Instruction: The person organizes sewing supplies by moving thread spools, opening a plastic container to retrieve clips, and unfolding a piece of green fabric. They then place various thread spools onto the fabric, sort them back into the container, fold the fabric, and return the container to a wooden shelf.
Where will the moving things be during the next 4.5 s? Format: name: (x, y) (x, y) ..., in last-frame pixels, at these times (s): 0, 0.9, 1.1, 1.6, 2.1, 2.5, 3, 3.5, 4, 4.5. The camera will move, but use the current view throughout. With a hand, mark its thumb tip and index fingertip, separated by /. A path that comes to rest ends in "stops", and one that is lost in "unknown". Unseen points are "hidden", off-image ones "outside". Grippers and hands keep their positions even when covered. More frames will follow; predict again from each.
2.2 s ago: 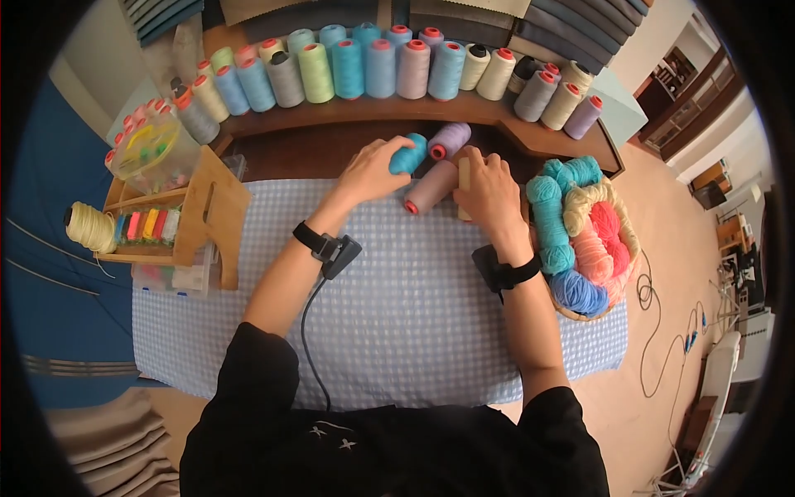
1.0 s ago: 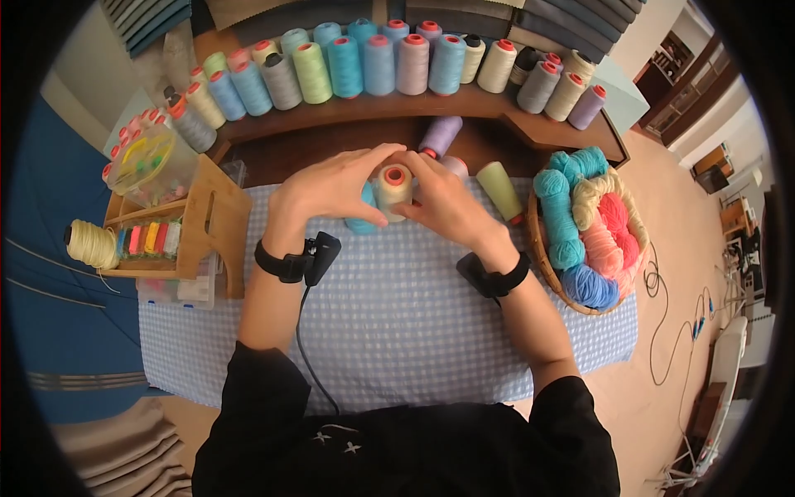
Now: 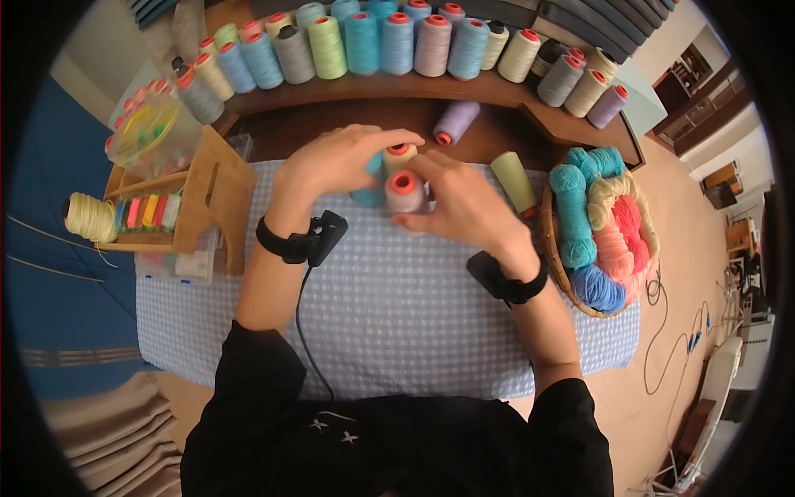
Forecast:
cream thread spool: (397, 159) (411, 175) (414, 175) (413, 176) (413, 176) (412, 176) (410, 175) (410, 174) (411, 167) (531, 75)
pale pink thread spool: (406, 195) (391, 203) stops
light green thread spool: (513, 183) hidden hidden (480, 148) (449, 179) (497, 105) (497, 63) (502, 57) stops
left hand: (368, 184)/(414, 138) (388, 216)/(424, 151) (392, 205)/(422, 152) (393, 203)/(422, 152) (388, 203)/(419, 154) (388, 203)/(419, 153) (383, 204)/(414, 153) (387, 204)/(414, 148) (390, 204)/(388, 154) (389, 203)/(391, 173)
right hand: (405, 216)/(408, 168) (496, 171)/(490, 132) (503, 174)/(493, 134) (466, 145)/(480, 114) (452, 187)/(453, 164) (480, 98)/(512, 72) (483, 67)/(520, 42) (480, 86)/(501, 62) (416, 187)/(411, 147) (529, 77)/(556, 64)

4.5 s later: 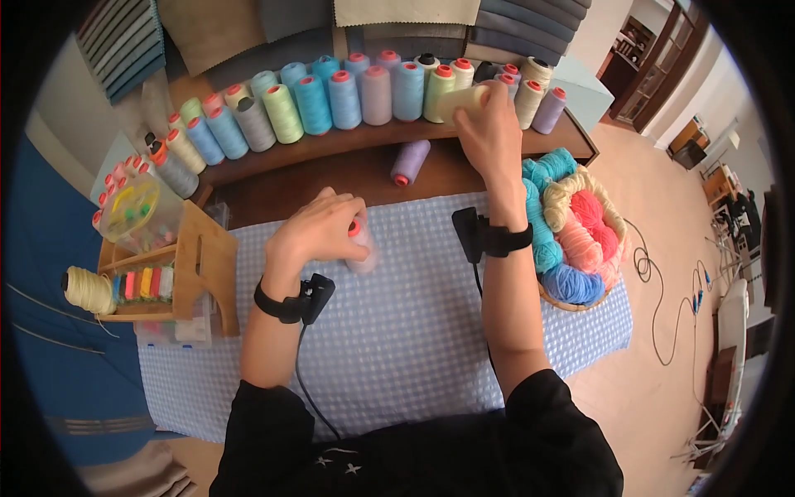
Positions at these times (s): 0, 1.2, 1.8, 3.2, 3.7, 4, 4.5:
turquoise thread spool: hidden hidden (341, 231) (500, 131) (528, 123) stops
pale pink thread spool: (360, 246) (359, 244) (406, 154) hidden (498, 116) stops
lavender thread spool: (410, 162) (410, 162) (410, 162) (410, 162) (410, 162) (415, 157) (442, 170)
left hand: (358, 250)/(355, 222) (351, 256)/(350, 222) (345, 240)/(351, 209) (392, 224)/(396, 182) (404, 223)/(404, 181) (419, 204)/(419, 169) (440, 187)/(439, 141)
right hand: (463, 108)/(485, 88) (366, 209)/(357, 169) (417, 153)/(419, 125) (492, 126)/(509, 80) (526, 119)/(541, 96) (531, 121)/(541, 87) (451, 200)/(446, 144)

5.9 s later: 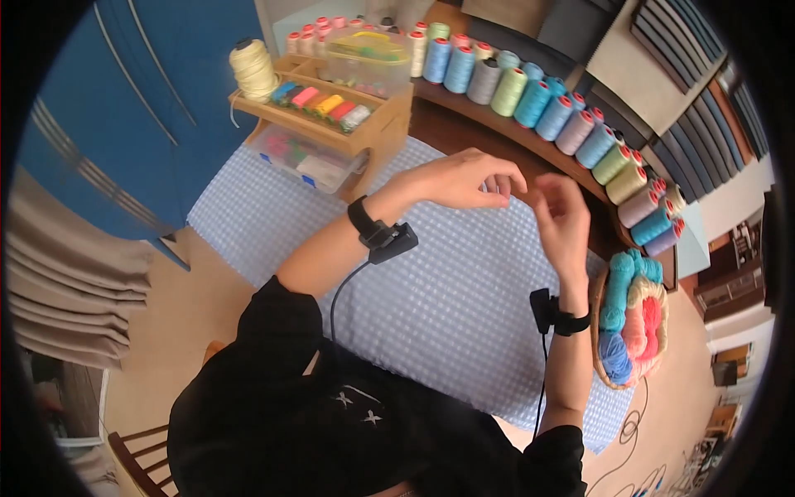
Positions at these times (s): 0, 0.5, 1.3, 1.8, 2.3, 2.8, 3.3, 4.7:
clear compartment box with blue latches: (308, 159) (308, 159) (308, 159) (308, 159) (308, 159) (310, 161) (271, 216) (497, 215)
light green fabric piece: hidden hidden hidden hidden hidden hidden (276, 192) (520, 193)
left hand: (503, 200)/(519, 188) (345, 75)/(393, 34) (352, 76)/(386, 31) (347, 83)/(390, 38) (304, 38)/(303, 29) (273, 137)/(263, 141) (216, 213)/(225, 206) (482, 230)/(528, 229)
right hand: (539, 194)/(542, 183) (539, 194)/(539, 188) (537, 197)/(536, 193) (534, 201)/(534, 196) (536, 202)/(538, 196) (534, 206)/(535, 200) (536, 205)/(538, 198) (549, 206)/(551, 197)

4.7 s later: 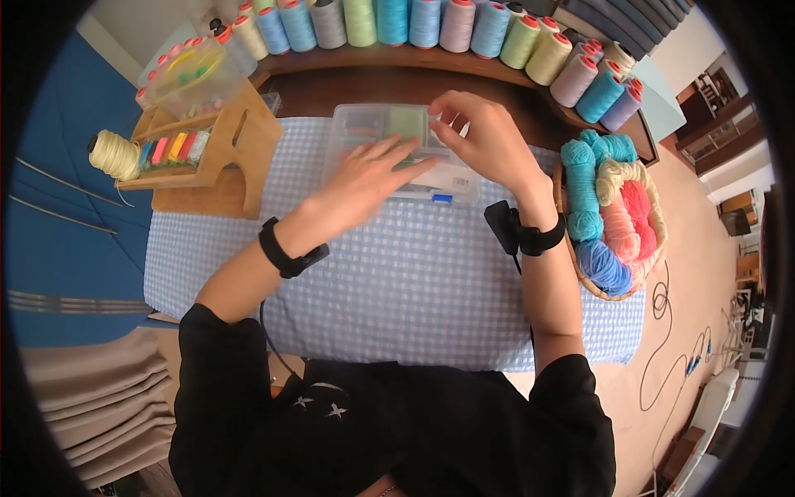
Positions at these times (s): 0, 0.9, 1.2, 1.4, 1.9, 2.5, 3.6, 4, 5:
clear compartment box with blue latches: (404, 154) (398, 153) (399, 151) (399, 152) (399, 152) (398, 152) (395, 157) (390, 158) (411, 181)
left hand: (381, 185)/(432, 161) (348, 194)/(381, 174) (348, 196)/(384, 169) (349, 195)/(387, 174) (348, 196)/(390, 164) (355, 190)/(360, 133) (346, 198)/(338, 132) (334, 199)/(329, 142) (367, 142)/(380, 121)
right hand: (438, 126)/(438, 114) (442, 196)/(434, 171) (440, 196)/(432, 169) (441, 196)/(428, 167) (442, 199)/(424, 168) (439, 201)/(440, 156) (441, 212)/(463, 145) (454, 211)/(469, 149) (480, 161)/(477, 137)

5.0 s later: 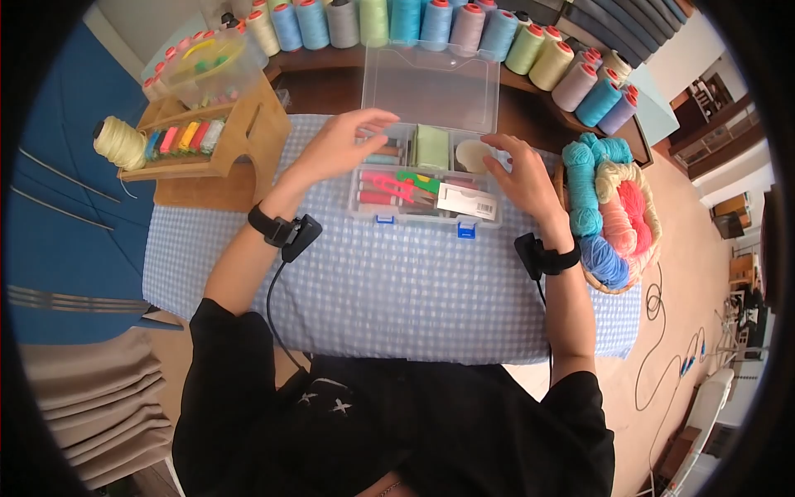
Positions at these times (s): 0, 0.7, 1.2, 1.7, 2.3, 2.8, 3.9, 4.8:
clear compartment box with blue latches: (426, 176) (426, 176) (426, 176) (426, 176) (425, 173) (421, 172) (359, 120) (374, 106)
light green fabric piece: (431, 148) (434, 106) (436, 112) (438, 137) (484, 126) (500, 126) (493, 128) (438, 93)
left hand: (382, 139)/(395, 119) (424, 100)/(423, 74) (435, 131)/(437, 98) (433, 128)/(443, 113) (372, 115)/(377, 93) (362, 132)/(376, 90) (311, 86)/(300, 54) (381, 74)/(375, 77)
right hand: (489, 160)/(486, 138) (463, 140)/(468, 117) (440, 130)/(441, 126) (438, 126)/(446, 133) (493, 105)/(486, 97) (503, 104)/(520, 120) (497, 109)/(514, 122) (514, 81)/(508, 96)

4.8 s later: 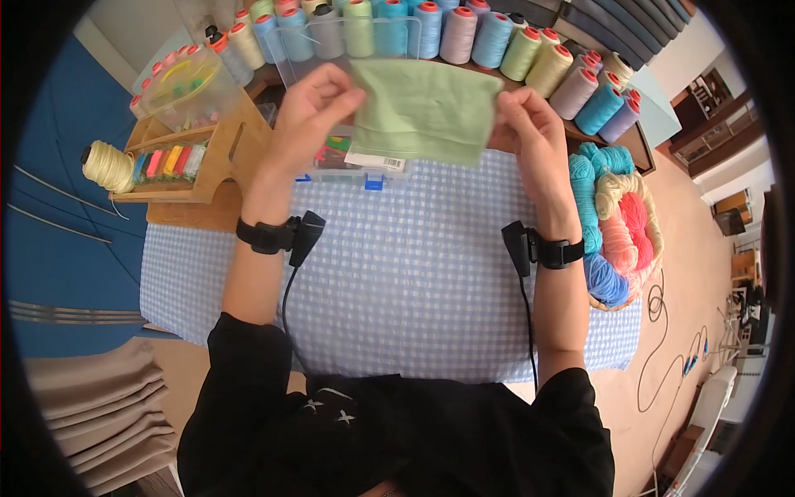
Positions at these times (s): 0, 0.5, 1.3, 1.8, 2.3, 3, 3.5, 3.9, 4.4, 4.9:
light green fabric piece: (422, 112) (397, 145) (407, 143) (447, 162) (436, 137) (432, 172) (413, 197) (480, 202) (466, 222) hidden
left hand: (361, 93)/(355, 95) (391, 110)/(390, 112) (337, 86)/(334, 74) (437, 188)/(439, 151) (384, 107)/(387, 93) (368, 110)/(395, 108) (423, 155)/(425, 126) (324, 139)/(332, 124) (400, 166)/(402, 151) outside
right hand: (507, 94)/(500, 111) (414, 167)/(426, 155) (475, 111)/(451, 112) (460, 113)/(476, 147) (491, 100)/(512, 98) (477, 111)/(482, 109) (434, 162)/(444, 146) (548, 135)/(557, 127) (509, 166)/(516, 158) (540, 131)/(531, 109)

